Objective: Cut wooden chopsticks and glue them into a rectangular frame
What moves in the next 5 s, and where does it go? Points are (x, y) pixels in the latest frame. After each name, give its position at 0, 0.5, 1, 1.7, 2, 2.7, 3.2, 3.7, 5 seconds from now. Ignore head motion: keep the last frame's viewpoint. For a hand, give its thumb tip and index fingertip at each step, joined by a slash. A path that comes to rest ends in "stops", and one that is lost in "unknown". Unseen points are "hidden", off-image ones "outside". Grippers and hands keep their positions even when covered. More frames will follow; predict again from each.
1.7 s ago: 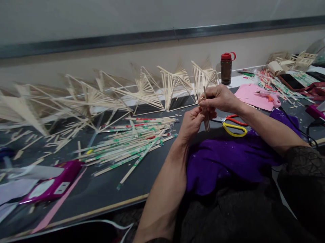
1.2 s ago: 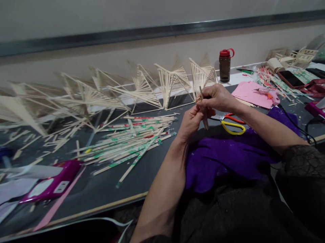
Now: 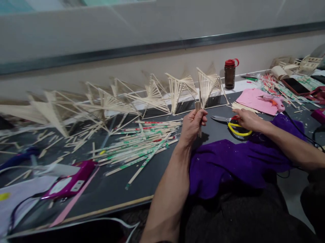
bundle of short wooden chopsticks: (199, 116) (197, 115) (201, 114) (205, 114) (206, 115) (209, 117) (208, 117) (206, 115) (205, 115)
scissors with red and yellow handles: (234, 124) (236, 116) (235, 116) (232, 121) stops
left hand: (205, 110)/(206, 115) (202, 109)/(204, 114) (205, 110)/(207, 115) (207, 114)/(209, 117) (208, 115)/(210, 117) (212, 116)/(214, 119) (211, 117)/(214, 119) (210, 117)/(209, 117) (209, 116)/(208, 117)
right hand: (239, 119)/(232, 111) (236, 122)/(234, 105) (231, 127)/(226, 110) (225, 133)/(223, 114) (224, 133)/(221, 113) (231, 128)/(222, 114) (229, 127)/(223, 115) (224, 128)/(224, 116) (225, 127)/(223, 119)

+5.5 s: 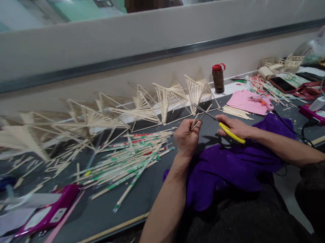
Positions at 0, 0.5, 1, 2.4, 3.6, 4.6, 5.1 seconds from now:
right hand: (216, 133)/(215, 121) (217, 133)/(214, 122) (216, 133)/(214, 123) (217, 134)/(216, 118) (223, 132)/(215, 121) (218, 133)/(216, 120) (218, 133)/(216, 122)

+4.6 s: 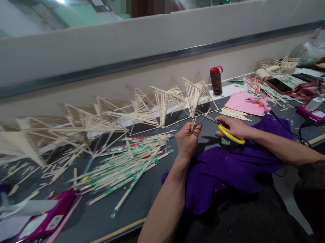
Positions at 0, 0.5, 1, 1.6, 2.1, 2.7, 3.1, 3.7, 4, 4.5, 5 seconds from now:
left hand: (199, 126)/(199, 128) (200, 127)/(200, 130) (201, 127)/(200, 129) (201, 127)/(202, 129) (201, 126)/(203, 130) (202, 128)/(201, 130) (201, 127)/(203, 129) (201, 127)/(203, 132) (202, 127)/(204, 130) (201, 127)/(202, 129) (201, 127)/(202, 134)
right hand: (216, 135)/(215, 122) (216, 135)/(214, 124) (222, 132)/(214, 122) (216, 135)/(215, 122) (216, 134)/(215, 123) (222, 131)/(215, 122) (216, 135)/(215, 122) (222, 132)/(215, 122) (223, 132)/(215, 122) (217, 134)/(215, 123) (216, 135)/(215, 122)

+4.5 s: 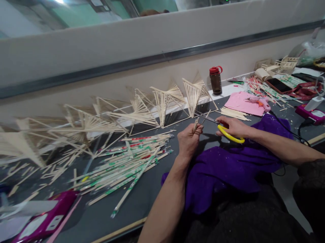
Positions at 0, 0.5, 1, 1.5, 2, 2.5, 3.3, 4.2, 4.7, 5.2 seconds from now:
bundle of short wooden chopsticks: (196, 126) (196, 126) (196, 126) (196, 125) (174, 125) (194, 127) (204, 131) (203, 134) (195, 126) (198, 127)
scissors with red and yellow handles: (221, 126) (222, 127) (221, 127) (221, 126) (227, 128) (225, 129) stops
left hand: (201, 127)/(202, 129) (201, 127)/(202, 134) (200, 127)/(203, 130) (200, 126)/(203, 131) (179, 125)/(182, 127) (196, 131)/(200, 135) (205, 133)/(207, 137) (207, 136)/(209, 140) (201, 128)/(202, 130) (203, 128)/(205, 131)
right hand: (216, 134)/(215, 123) (215, 135)/(215, 122) (217, 134)/(214, 124) (218, 133)/(215, 122) (224, 135)/(220, 123) (214, 120)/(211, 112) (215, 128)/(217, 130) (220, 137)/(220, 138) (215, 141)/(217, 143) (219, 115)/(215, 107)

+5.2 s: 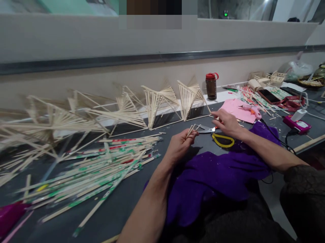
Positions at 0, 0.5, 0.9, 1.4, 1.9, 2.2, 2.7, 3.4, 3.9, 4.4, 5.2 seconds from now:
bundle of short wooden chopsticks: (191, 132) (192, 134) (179, 136) (183, 136) (184, 137) (184, 137) (183, 136) (183, 137) (182, 138) (186, 133) (186, 132)
left hand: (196, 133)/(198, 136) (202, 135)/(199, 143) (185, 131)/(189, 129) (186, 130)/(190, 133) (188, 131)/(190, 133) (188, 132)/(190, 134) (189, 136)/(191, 135) (189, 139)/(190, 139) (188, 139)/(190, 140) (193, 145)/(193, 143) (194, 146)/(195, 142)
right hand: (213, 121)/(209, 113) (189, 135)/(183, 131) (175, 126)/(174, 129) (176, 127)/(172, 122) (178, 128)/(176, 125) (178, 130)/(179, 131) (178, 129)/(182, 131) (178, 132)/(180, 133) (177, 134)/(181, 137) (180, 127)/(187, 130) (180, 127)/(186, 131)

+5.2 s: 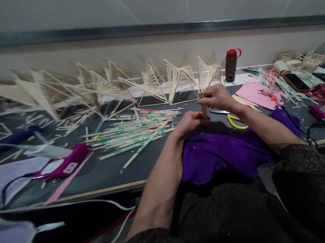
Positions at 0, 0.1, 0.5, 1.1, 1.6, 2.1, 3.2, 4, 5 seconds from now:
bundle of short wooden chopsticks: (204, 108) (204, 108) (204, 107) (200, 115) (198, 114) (185, 113) (182, 113) (187, 100) (191, 115)
left hand: (209, 122)/(210, 120) (210, 123)/(210, 120) (211, 122)/(211, 120) (204, 109)/(207, 112) (205, 106)/(207, 113) (178, 97)/(182, 102) (169, 91)/(176, 93) (192, 95)/(196, 101) (196, 101)/(200, 105)
right hand: (199, 101)/(204, 106) (199, 101)/(204, 105) (199, 102)/(205, 106) (196, 102)/(202, 107) (196, 102)/(203, 107) (197, 111)/(199, 116) (192, 130)/(195, 133) (236, 109)/(233, 110) (233, 117)/(225, 105)

